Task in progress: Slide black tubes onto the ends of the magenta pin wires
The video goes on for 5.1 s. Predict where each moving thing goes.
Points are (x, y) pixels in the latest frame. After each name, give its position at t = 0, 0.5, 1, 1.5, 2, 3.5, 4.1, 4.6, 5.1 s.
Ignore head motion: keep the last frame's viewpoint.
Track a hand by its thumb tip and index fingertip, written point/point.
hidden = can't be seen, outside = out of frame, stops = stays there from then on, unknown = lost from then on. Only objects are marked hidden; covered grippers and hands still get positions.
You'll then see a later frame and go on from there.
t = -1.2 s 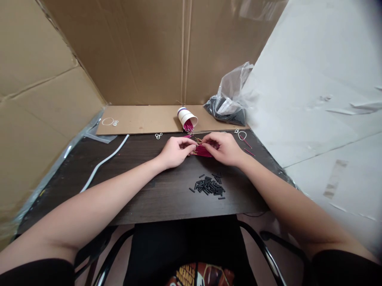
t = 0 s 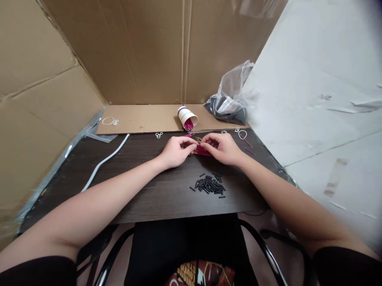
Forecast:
magenta pin wire: (199, 144) (200, 145) (200, 144) (200, 144) (200, 144) (186, 137) (186, 137) hidden hidden
short black tube: (196, 144) (197, 144) (196, 144) (196, 144) (196, 144) (176, 138) (177, 138) hidden hidden
left hand: (197, 147)/(199, 146) (197, 147)/(199, 147) (196, 146)/(198, 147) (196, 147)/(198, 147) (195, 147)/(197, 147) (179, 137)/(180, 140) (182, 139)/(182, 137) (207, 177)/(206, 171) (198, 154)/(198, 158)
right hand: (201, 145)/(202, 147) (202, 147)/(202, 148) (204, 146)/(203, 148) (203, 143)/(203, 146) (205, 144)/(203, 146) (208, 144)/(210, 142) (209, 143)/(209, 145) (210, 139)/(210, 141) (208, 138)/(206, 141)

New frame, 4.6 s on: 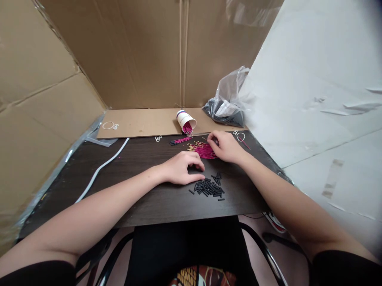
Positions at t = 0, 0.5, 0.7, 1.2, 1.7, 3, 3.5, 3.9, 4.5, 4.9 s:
magenta pin wire: hidden (203, 141) (202, 141) (199, 146) (199, 146) (198, 147) (198, 147) (197, 145) (186, 139) (186, 139)
short black tube: hidden (197, 157) (194, 146) (195, 146) (195, 146) (195, 147) (195, 148) (187, 146) (175, 142) (175, 141)
left hand: (206, 179)/(205, 174) (197, 157)/(197, 160) (194, 147)/(194, 148) (194, 146)/(195, 148) (195, 147)/(196, 149) (196, 150)/(198, 152) (198, 152)/(198, 150) (192, 146)/(191, 148) (179, 142)/(179, 144) (179, 142)/(178, 143)
right hand: (209, 141)/(209, 143) (206, 141)/(205, 143) (206, 142)/(206, 144) (203, 147)/(202, 148) (204, 147)/(203, 149) (200, 149)/(200, 153) (200, 149)/(199, 152) (202, 145)/(202, 142) (208, 147)/(207, 146) (209, 146)/(209, 148)

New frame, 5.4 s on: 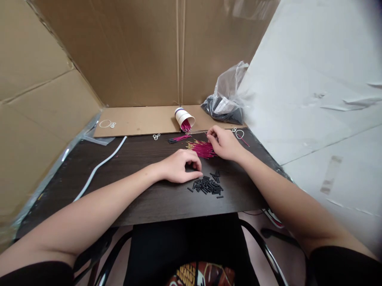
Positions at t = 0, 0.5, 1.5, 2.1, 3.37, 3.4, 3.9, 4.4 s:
short black tube: hidden (199, 174) (193, 150) (192, 143) stops
left hand: (202, 175)/(199, 173) (199, 174)/(199, 175) (195, 151)/(194, 152) (192, 145)/(193, 144) (194, 148)/(195, 147) stops
right hand: (209, 136)/(208, 138) (207, 139)/(206, 141) (205, 138)/(206, 140) (204, 143)/(205, 145) (202, 143)/(201, 146) stops

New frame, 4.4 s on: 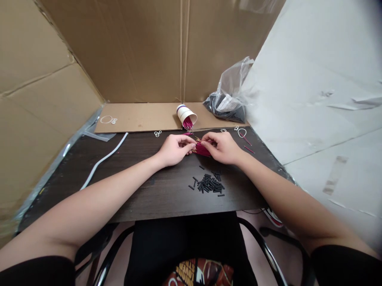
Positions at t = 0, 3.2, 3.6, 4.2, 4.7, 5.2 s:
short black tube: hidden hidden (195, 151) (190, 139) stops
left hand: (195, 146)/(197, 146) (202, 168)/(203, 171) (195, 152)/(196, 154) (188, 140)/(191, 140) stops
right hand: (202, 143)/(203, 146) outside/(217, 275) (208, 137)/(206, 135) (206, 143)/(203, 145) (200, 143)/(200, 145) (201, 141)/(201, 144)

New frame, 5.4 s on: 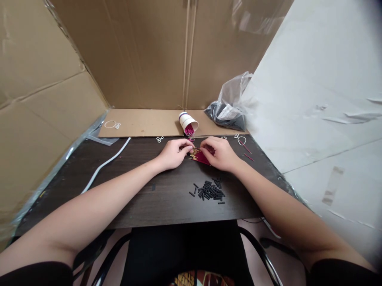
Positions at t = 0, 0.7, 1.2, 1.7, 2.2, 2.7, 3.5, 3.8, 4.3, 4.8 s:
magenta pin wire: (198, 148) (198, 150) (197, 149) (197, 149) (197, 149) (197, 150) (194, 140) (187, 142) (187, 141) hidden
short black tube: (193, 147) (195, 149) (195, 149) (195, 149) (195, 149) (191, 146) (184, 142) (177, 144) (178, 144) hidden
left hand: (192, 147)/(194, 149) (193, 150)/(196, 152) (193, 149)/(196, 152) (193, 149)/(197, 151) (194, 151)/(196, 151) (194, 152)/(194, 151) (186, 144)/(186, 145) (180, 144)/(178, 146) (180, 145)/(178, 146) (201, 180)/(201, 177)
right hand: (203, 149)/(202, 151) (201, 149)/(202, 153) (201, 150)/(201, 152) (201, 150)/(202, 154) (200, 150)/(201, 153) (201, 149)/(202, 152) (205, 145)/(206, 134) (205, 151)/(204, 148) (205, 151)/(204, 152) (204, 149)/(204, 151)

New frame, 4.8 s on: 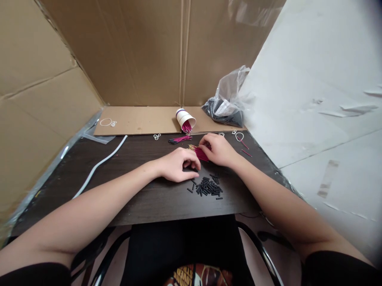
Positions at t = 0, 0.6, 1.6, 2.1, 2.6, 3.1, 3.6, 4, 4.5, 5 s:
magenta pin wire: hidden (201, 137) (196, 142) (195, 144) (195, 146) (195, 147) (195, 146) (185, 138) stops
short black tube: (194, 182) (197, 175) (191, 142) (192, 144) (193, 146) (193, 147) (182, 143) (174, 140) stops
left hand: (199, 177)/(199, 173) (197, 175)/(196, 177) (190, 144)/(190, 144) (192, 147)/(192, 146) (193, 148)/(193, 148) (194, 149)/(194, 148) (193, 148)/(193, 147) (177, 139)/(176, 140) stops
right hand: (202, 146)/(202, 148) (201, 139)/(200, 142) (200, 143)/(199, 145) (200, 145)/(198, 148) (198, 147)/(198, 150) (198, 148)/(197, 151) (197, 148)/(198, 148) (206, 146)/(207, 142) (204, 148)/(201, 146) (205, 148)/(204, 149)

